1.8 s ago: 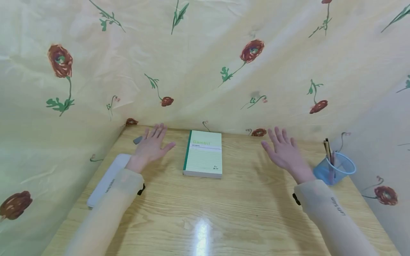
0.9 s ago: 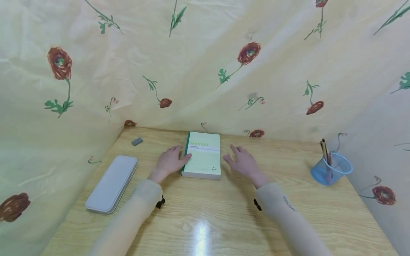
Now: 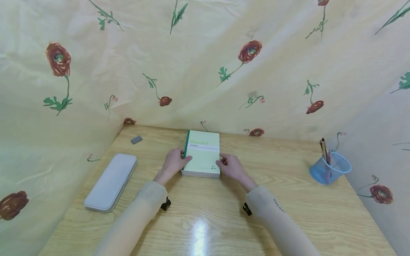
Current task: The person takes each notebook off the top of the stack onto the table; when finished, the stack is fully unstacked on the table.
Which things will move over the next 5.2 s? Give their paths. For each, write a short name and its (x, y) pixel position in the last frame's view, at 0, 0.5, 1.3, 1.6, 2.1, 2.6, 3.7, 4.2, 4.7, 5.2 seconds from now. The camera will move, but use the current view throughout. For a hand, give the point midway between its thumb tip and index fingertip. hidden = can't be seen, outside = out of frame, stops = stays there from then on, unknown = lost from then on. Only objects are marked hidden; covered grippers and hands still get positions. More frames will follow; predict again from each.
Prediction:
green Gambit notebook: (202, 151) (200, 152) (184, 150) (172, 146) (165, 149) (166, 152) stops
left hand: (195, 156) (193, 155) (173, 150) (162, 147) (156, 150) (156, 155) (156, 156) (162, 150) (185, 149) (192, 156)

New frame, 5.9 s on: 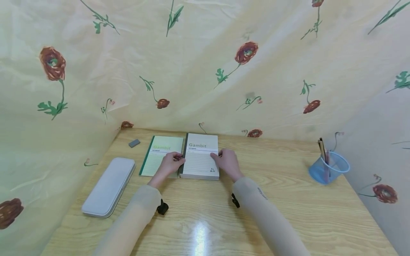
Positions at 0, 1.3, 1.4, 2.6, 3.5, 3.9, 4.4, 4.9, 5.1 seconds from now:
grey Gambit notebook: (201, 154) (227, 152) (230, 153) (237, 159) stops
right hand: (220, 158) (248, 152) (251, 152) (257, 160) (259, 159) (248, 152) (224, 155) (220, 159) (221, 159)

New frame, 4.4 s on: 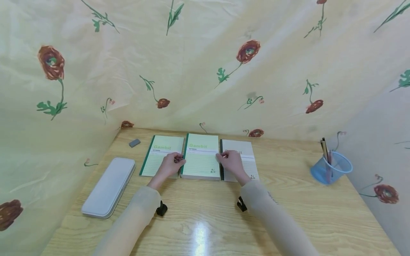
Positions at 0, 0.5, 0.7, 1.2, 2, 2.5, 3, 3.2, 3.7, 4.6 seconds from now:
green Gambit notebook: (201, 154) (201, 155) (201, 155) (204, 156) (234, 153) (267, 157) (279, 163) stops
right hand: (225, 156) (221, 160) (222, 160) (225, 159) (256, 154) (290, 158) (302, 163) (302, 165) stops

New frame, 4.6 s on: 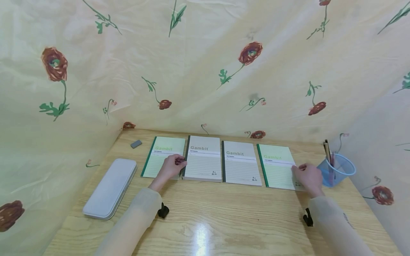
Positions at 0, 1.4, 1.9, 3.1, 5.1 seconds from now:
grey Gambit notebook: (204, 157) (204, 157) (203, 158) (209, 159) (303, 225)
right hand: (303, 168) (229, 160) (223, 163) (230, 161) (328, 229)

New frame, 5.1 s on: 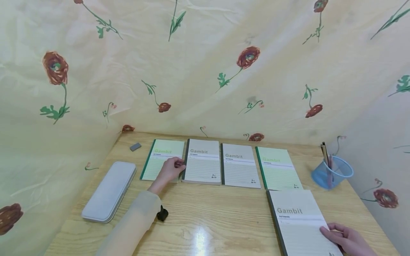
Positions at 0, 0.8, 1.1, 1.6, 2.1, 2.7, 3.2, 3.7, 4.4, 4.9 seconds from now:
right hand: (327, 230) (325, 238) (325, 238) (324, 231) (304, 204) (258, 168) (232, 158) (222, 162) (223, 163) (229, 163)

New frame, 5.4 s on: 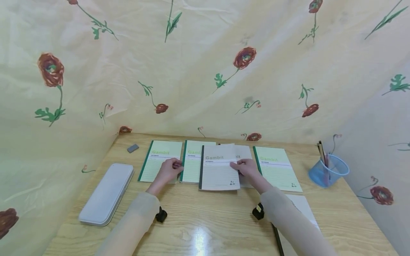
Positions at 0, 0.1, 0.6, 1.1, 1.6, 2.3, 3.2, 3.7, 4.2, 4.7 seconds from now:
grey Gambit notebook: (219, 166) (223, 169) (240, 188) (248, 212) (248, 223) stops
right hand: (240, 165) (243, 168) (260, 188) (269, 211) (270, 222) (269, 225) (268, 219) (257, 193) (236, 169) (224, 161)

